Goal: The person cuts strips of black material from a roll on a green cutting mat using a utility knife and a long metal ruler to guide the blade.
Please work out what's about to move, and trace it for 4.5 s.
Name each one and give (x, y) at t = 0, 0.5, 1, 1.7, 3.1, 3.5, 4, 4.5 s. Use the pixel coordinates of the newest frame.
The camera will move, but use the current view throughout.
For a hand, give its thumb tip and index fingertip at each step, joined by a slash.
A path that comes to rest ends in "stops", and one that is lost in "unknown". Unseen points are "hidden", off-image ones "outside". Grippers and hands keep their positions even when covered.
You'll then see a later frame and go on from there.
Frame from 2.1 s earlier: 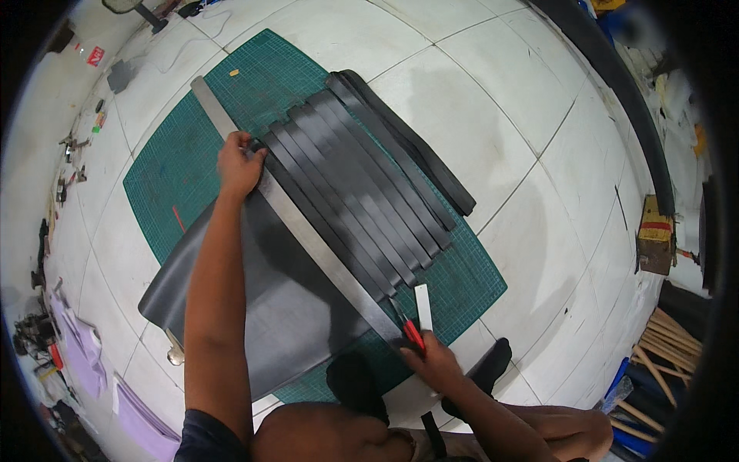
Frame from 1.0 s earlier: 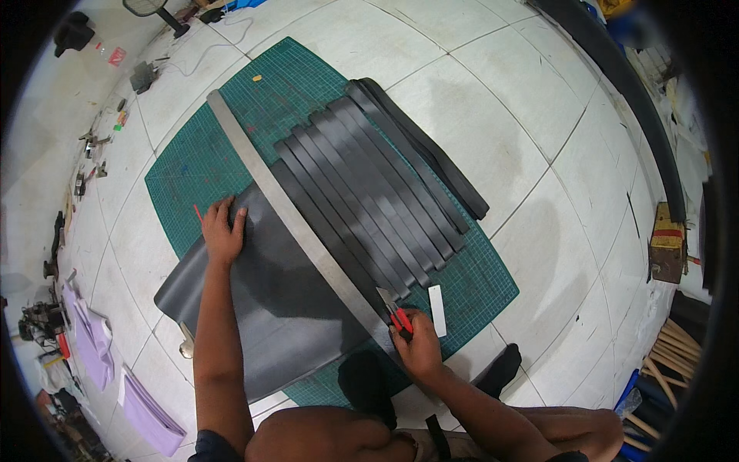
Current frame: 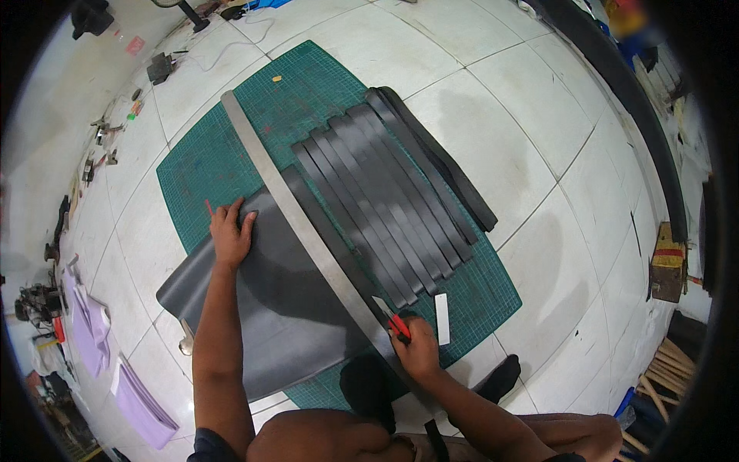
red utility knife: (396, 322) (410, 337) (408, 352) (459, 309) (317, 163) (317, 161) (434, 282) (417, 314)
long metal ruler: (306, 234) (315, 239) (315, 230) (324, 233) (314, 217) (315, 221) (327, 245) (332, 254)
small white rectangular spacer: (442, 319) (442, 319) (442, 319) (445, 318) (316, 196) (315, 195) (415, 314) (408, 338)
left hand: (253, 214)/(241, 199) (281, 219)/(259, 185) (312, 233)/(284, 184) (308, 215)/(286, 189) (308, 216)/(289, 190) (308, 214)/(290, 190) (308, 222)/(283, 186) (315, 248)/(282, 185)
right hand: (393, 334)/(402, 326) (397, 351)/(413, 341) (403, 368)/(417, 358) (445, 321)/(456, 309) (313, 188)/(326, 188) (310, 185)/(323, 185) (415, 307)/(421, 299) (407, 331)/(415, 327)

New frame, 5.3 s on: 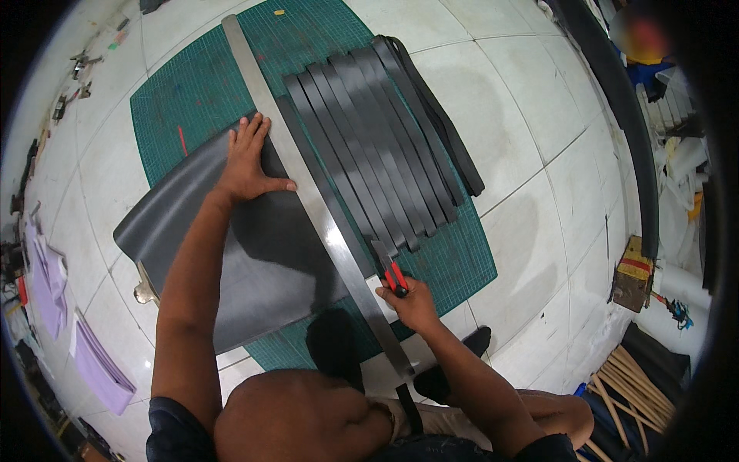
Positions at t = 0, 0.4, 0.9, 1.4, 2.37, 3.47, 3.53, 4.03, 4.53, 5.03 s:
red utility knife: (393, 274) (395, 276) (376, 178) (288, 116) (388, 312) (282, 106) (285, 110) (384, 306) (374, 240) (286, 116)
small white rectangular spacer: (382, 298) (383, 299) (424, 272) stops
right hand: (379, 290)/(385, 287) (383, 291)/(391, 288) (367, 198)/(382, 186) (288, 139)/(303, 126) (388, 332)/(403, 324) (285, 137)/(300, 128) (285, 137)/(300, 128) (381, 323)/(393, 315) (374, 269)/(390, 256) (285, 135)/(302, 125)

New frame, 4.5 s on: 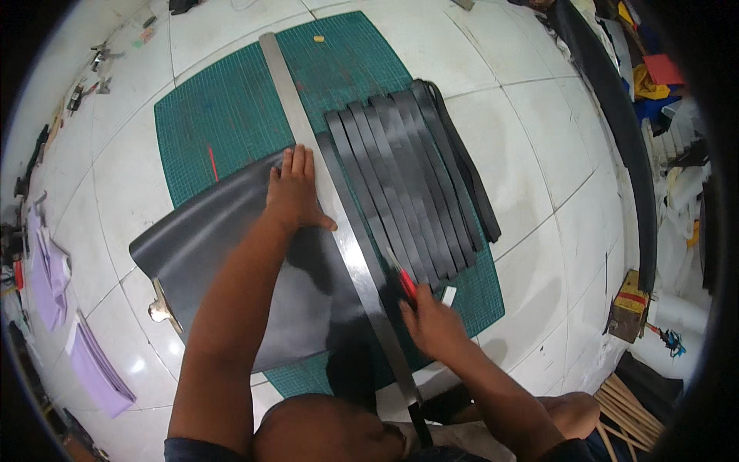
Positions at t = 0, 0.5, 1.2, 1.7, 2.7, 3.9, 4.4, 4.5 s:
red utility knife: (405, 281) (328, 150) (386, 293) (442, 346) (409, 353) (400, 337) (381, 329) (382, 328)
long metal ruler: (339, 225) (339, 225) (339, 225) (339, 225) (326, 234) (325, 214) (327, 205) (328, 204)
folded black sheet with metal clip: (277, 269) (277, 269) (277, 269) (277, 269) (261, 263) (267, 259) (267, 266) (267, 266)
left hand: (328, 231)/(306, 149) (334, 230)/(316, 154) (328, 228)/(308, 147) (332, 196)/(305, 140) (230, 234)/(220, 212) (308, 180)/(291, 155) (325, 187)/(300, 148) (324, 188)/(299, 149)
right hand: (404, 308)/(418, 296) (326, 170)/(342, 161) (383, 317)/(395, 303) (432, 366)/(446, 360) (408, 376)/(413, 363) (392, 355)/(408, 340) (377, 345)/(390, 330) (375, 346)/(389, 331)

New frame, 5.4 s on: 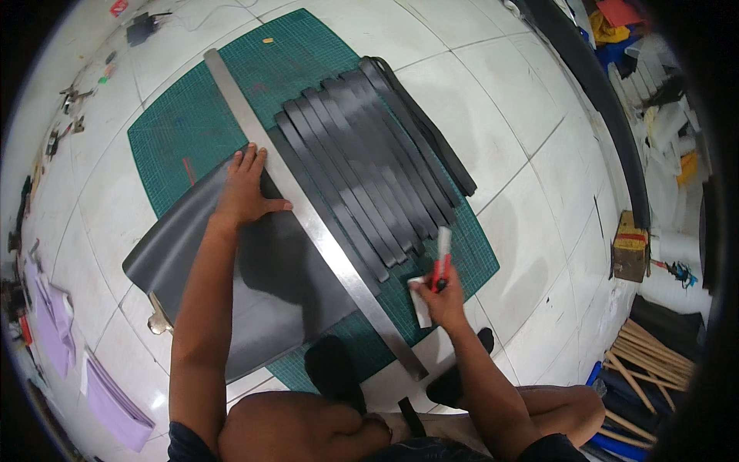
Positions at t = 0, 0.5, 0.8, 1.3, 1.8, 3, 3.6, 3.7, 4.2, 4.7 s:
red utility knife: (441, 267) (397, 277) (398, 279) (397, 281) (396, 280) (300, 117) (294, 119) (303, 111) (417, 255) (396, 279)
long metal ruler: (309, 219) (308, 222) (308, 220) (307, 220) (306, 210) (291, 180) (288, 183) (298, 184) (308, 213) (311, 223)
small white rectangular spacer: (420, 303) (386, 302) (385, 302) (384, 301) (380, 302) (290, 155) (287, 157) (297, 152) (396, 289) (386, 306)
left hand: (286, 211)/(260, 149) (287, 209)/(260, 149) (287, 211)/(260, 150) (287, 210)/(259, 151) (292, 192)/(263, 151) (281, 181)/(270, 156) (279, 181)/(267, 157) (281, 180)/(269, 156) (293, 190)/(262, 149) (291, 220)/(261, 147)
right hand: (411, 283)/(430, 271) (380, 298)/(394, 286) (379, 299)/(394, 285) (379, 300)/(395, 288) (379, 297)/(394, 283) (283, 147)/(301, 133) (281, 146)/(300, 132) (285, 142)/(303, 130) (391, 279)/(404, 261) (381, 297)/(394, 287)

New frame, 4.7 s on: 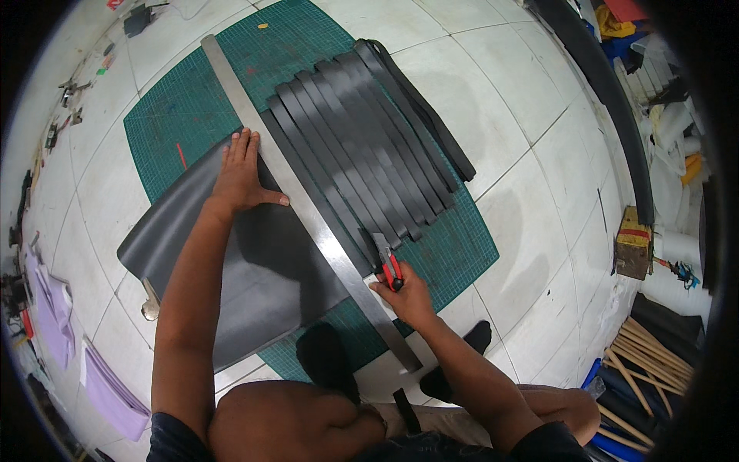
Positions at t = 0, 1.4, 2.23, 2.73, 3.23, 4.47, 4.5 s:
red utility knife: (389, 266) (277, 127) (361, 273) (389, 279) (276, 128) (358, 219) (351, 201)
small white rectangular spacer: (378, 293) (407, 289) stops
right hand: (374, 285)/(387, 274) (276, 147)/(290, 138) (363, 296)/(376, 285) (389, 301)/(403, 290) (273, 145)/(290, 139) (360, 247)/(377, 236) (350, 226)/(367, 215)

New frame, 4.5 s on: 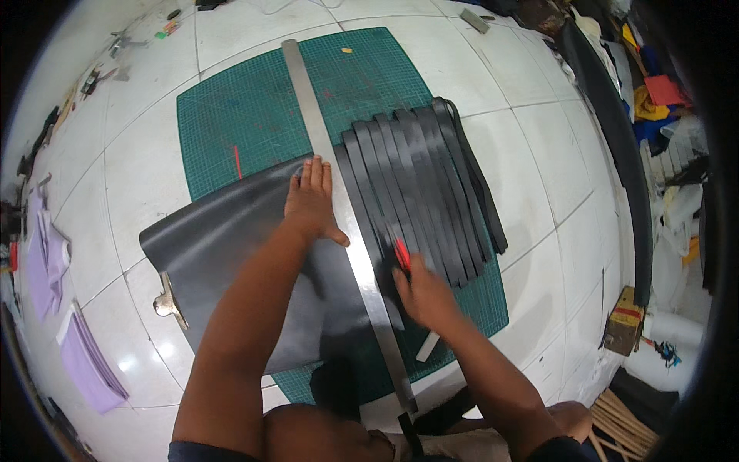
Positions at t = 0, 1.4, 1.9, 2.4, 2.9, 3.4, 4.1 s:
red utility knife: (402, 253) (415, 367) (425, 357) (401, 342) (377, 348) (375, 355) (450, 321)
long metal ruler: (351, 234) (351, 234) (351, 234) (341, 219) (335, 215) (333, 221) (334, 235)
left hand: (340, 245)/(323, 163) (337, 244)/(321, 162) (339, 155)/(330, 141) (263, 168)/(251, 155) (265, 179)/(256, 164) (315, 191)/(307, 164) (315, 190)/(312, 163)
right hand: (396, 276)/(412, 268) (415, 384)/(428, 378) (417, 374)/(428, 368) (383, 363)/(402, 348) (371, 364)/(386, 348) (373, 367)/(387, 352) (434, 330)/(446, 325)

